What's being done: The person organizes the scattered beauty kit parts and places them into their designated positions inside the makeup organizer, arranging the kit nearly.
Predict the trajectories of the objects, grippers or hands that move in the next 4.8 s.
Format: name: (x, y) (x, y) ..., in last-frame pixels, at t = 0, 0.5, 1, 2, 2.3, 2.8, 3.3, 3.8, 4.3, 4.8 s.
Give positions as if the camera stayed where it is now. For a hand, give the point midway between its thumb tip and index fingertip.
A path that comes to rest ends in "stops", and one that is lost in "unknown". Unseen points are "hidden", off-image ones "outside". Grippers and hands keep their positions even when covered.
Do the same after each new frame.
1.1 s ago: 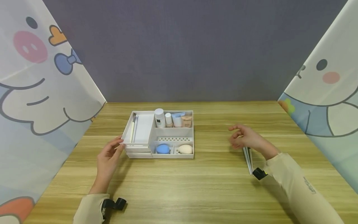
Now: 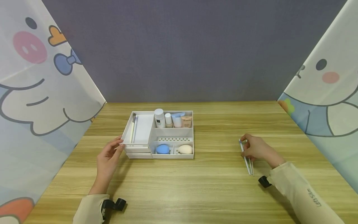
white makeup brush with blue tip: (245, 157) (242, 157) (242, 157) (233, 150) (229, 148) (223, 144) (219, 141) (210, 138) (199, 136) (187, 136)
right hand: (244, 150) (240, 152) (240, 152) (232, 143) (229, 141) (224, 138) (221, 135) (212, 132) (201, 130) (187, 129)

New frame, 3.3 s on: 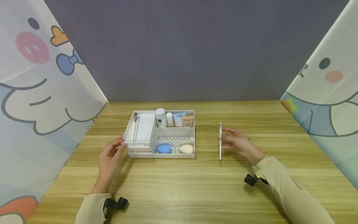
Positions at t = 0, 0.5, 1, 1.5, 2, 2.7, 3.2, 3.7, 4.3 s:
white makeup brush with blue tip: (220, 141) (211, 137) (201, 136) (188, 135) (172, 136) (155, 133) (147, 126) (141, 122) (140, 125)
right hand: (223, 135) (213, 131) (203, 130) (188, 129) (172, 129) (154, 124) (146, 119) (139, 114) (138, 119)

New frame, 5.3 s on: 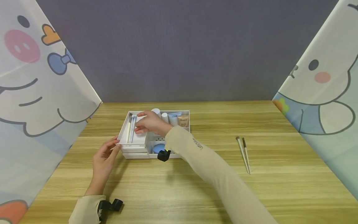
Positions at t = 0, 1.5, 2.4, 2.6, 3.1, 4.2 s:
right hand: (132, 121) (172, 133) (205, 142) (211, 144) (226, 145) (242, 151)

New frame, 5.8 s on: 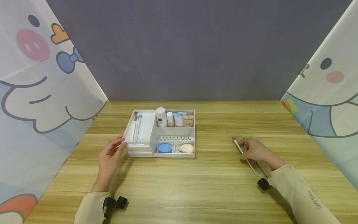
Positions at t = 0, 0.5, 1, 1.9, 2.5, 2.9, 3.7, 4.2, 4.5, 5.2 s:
cream makeup brush with brown bristles: (245, 157) (239, 153) (231, 149) (218, 145) (207, 140) (198, 137) (178, 132) (165, 130) (157, 128) (147, 124)
right hand: (242, 154) (238, 147) (229, 143) (218, 141) (205, 135) (196, 132) (175, 127) (161, 124) (153, 122) (144, 120)

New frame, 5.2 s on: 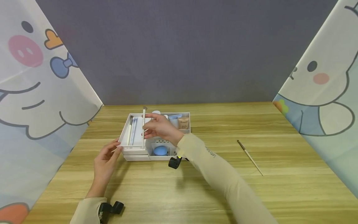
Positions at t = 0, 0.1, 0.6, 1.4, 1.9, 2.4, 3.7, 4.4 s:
cream makeup brush with brown bristles: (143, 127) (142, 127) (140, 125) (138, 126) (136, 130) stops
right hand: (140, 123) (139, 123) (137, 121) (135, 124) (134, 125) (135, 125) (165, 128) (189, 131)

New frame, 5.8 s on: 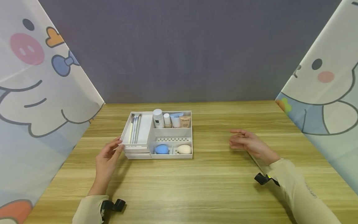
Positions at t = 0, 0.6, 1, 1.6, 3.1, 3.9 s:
thin makeup brush with dark ferrule: (252, 157) (252, 157) (252, 157) (253, 157) (249, 156) (235, 148)
right hand: (233, 136) (248, 141) (250, 147) (250, 151) (247, 149) (235, 142)

